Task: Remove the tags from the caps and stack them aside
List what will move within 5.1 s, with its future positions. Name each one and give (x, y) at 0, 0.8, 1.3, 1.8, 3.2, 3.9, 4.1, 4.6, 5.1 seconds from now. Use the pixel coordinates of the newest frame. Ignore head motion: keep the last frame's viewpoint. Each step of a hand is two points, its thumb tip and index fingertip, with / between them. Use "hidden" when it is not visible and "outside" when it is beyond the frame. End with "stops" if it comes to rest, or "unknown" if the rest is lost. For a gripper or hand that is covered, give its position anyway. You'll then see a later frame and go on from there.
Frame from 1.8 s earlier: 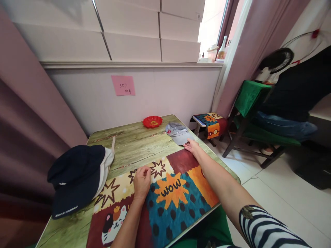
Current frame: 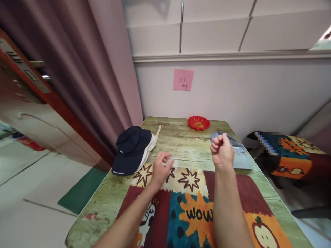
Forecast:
navy blue cap: (131, 149) (129, 143) (165, 151) (193, 157) (184, 154) (185, 138) (186, 139) (186, 140) (188, 155)
left hand: (172, 159)/(171, 156) (124, 136)/(121, 139) (160, 133)/(155, 139) (169, 145)/(179, 146) (164, 134)/(172, 134) (177, 144)/(175, 136) (179, 145)/(174, 135) (170, 138)/(173, 133) (173, 136)/(176, 142)
right hand: (222, 131)/(220, 140) (217, 129)/(216, 140) (187, 140)/(177, 135) (208, 135)/(201, 134) (204, 135)/(204, 133) (196, 141)/(196, 135) (197, 143)/(199, 135) (199, 145)/(197, 138) (206, 137)/(203, 137)

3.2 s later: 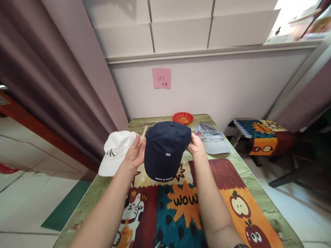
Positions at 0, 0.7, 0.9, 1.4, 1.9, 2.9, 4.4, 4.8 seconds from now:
navy blue cap: (165, 149) (163, 135) (164, 136) (164, 136) (170, 150) (167, 144) (167, 141) (165, 141)
left hand: (144, 134)/(153, 133) (157, 141)/(156, 135) (159, 142)/(154, 134) (149, 136)/(153, 131) (154, 135)/(157, 140) (159, 138)/(159, 137) (161, 142)/(162, 138) (158, 139)/(158, 138)
right hand: (184, 130)/(183, 128) (174, 136)/(174, 130) (175, 138)/(177, 131) (176, 139)/(175, 133) (184, 131)/(183, 132) (183, 133)/(181, 133) (178, 128)/(178, 132) (175, 129)/(174, 133)

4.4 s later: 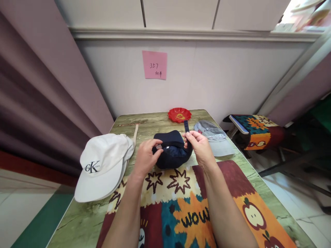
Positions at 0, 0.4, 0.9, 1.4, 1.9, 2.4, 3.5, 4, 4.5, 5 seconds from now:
left hand: (161, 149)/(162, 144) (157, 146)/(157, 144) (167, 146)/(166, 140) (170, 145)/(167, 149) (160, 140)/(157, 142) (162, 142)/(160, 142) (166, 143)/(164, 143) (162, 143)/(160, 144) (167, 145)/(165, 145) (162, 143)/(159, 143)
right hand: (186, 132)/(184, 137) (182, 134)/(179, 138) (168, 144)/(167, 147) (171, 142)/(170, 145) (177, 138)/(174, 137) (172, 142)/(173, 146) (170, 145)/(170, 148) (176, 144)/(175, 146) (175, 146)/(174, 149) (179, 139)/(175, 145)

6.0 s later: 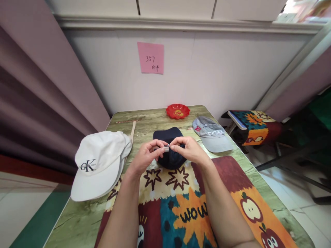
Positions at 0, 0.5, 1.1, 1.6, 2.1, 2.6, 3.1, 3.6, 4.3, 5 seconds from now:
navy blue cap: (170, 147) (169, 148) (169, 147) (168, 147) (168, 148) (168, 149) (165, 148) (168, 151) (151, 137) (215, 121)
left hand: (166, 149)/(164, 151) (168, 149)/(163, 141) (162, 146)/(160, 147) (159, 145)/(158, 148) (149, 140)/(152, 138) (149, 152)/(156, 146) (142, 132)/(156, 133) (158, 142)/(158, 141) (142, 135)/(136, 132) (164, 145)/(165, 148)
right hand: (172, 147)/(171, 150) (166, 149)/(167, 151) (171, 143)/(171, 147) (176, 140)/(174, 144) (186, 135)/(182, 138) (184, 145)/(178, 141) (182, 130)/(178, 131) (179, 139)/(180, 127) (174, 135)/(169, 134) (227, 130)/(224, 127)

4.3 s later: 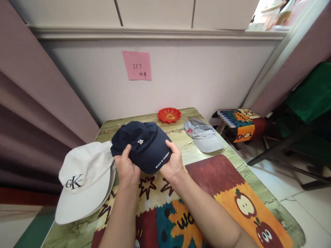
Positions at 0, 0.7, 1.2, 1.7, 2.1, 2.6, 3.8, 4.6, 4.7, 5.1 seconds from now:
navy blue cap: (142, 145) (204, 123) (207, 133) (207, 135) stops
white CK logo cap: (86, 180) (86, 180) (86, 180) (86, 180) (86, 180) (92, 176) (166, 180) (157, 159) (155, 149) (158, 160)
left hand: (132, 144)/(126, 142) (157, 151)/(158, 154) (158, 153)/(158, 154) (161, 161)/(160, 161) (119, 199)/(118, 192) (70, 164)/(65, 163) (122, 159)/(145, 156) (129, 143)/(128, 142) (123, 135)/(122, 132) (142, 163)/(141, 164)
right hand: (164, 141)/(159, 140) (216, 130)/(213, 128) (220, 137)/(221, 140) (216, 144)/(218, 147) (223, 152)/(224, 156) (196, 165)/(197, 166) (179, 150)/(161, 150) (177, 139)/(175, 134) (179, 132)/(179, 127) (181, 158)/(176, 157)

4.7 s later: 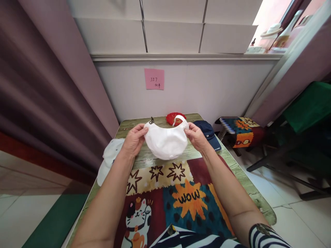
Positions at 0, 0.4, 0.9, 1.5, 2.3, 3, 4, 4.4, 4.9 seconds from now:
white CK logo cap: (166, 141) (166, 152) stops
left hand: (149, 129)/(147, 128) (157, 151)/(155, 152) (160, 150)/(161, 145) (161, 152)/(162, 148) (160, 151)/(157, 148) (159, 152)/(159, 149) (160, 152)/(160, 149) stops
right hand: (184, 130)/(184, 127) (184, 151)/(180, 150) (167, 160)/(166, 154) (176, 148)/(174, 150) (170, 141)/(170, 144) (170, 145)/(169, 148) (167, 150)/(167, 153) (166, 152)/(165, 154) (165, 152)/(163, 154)

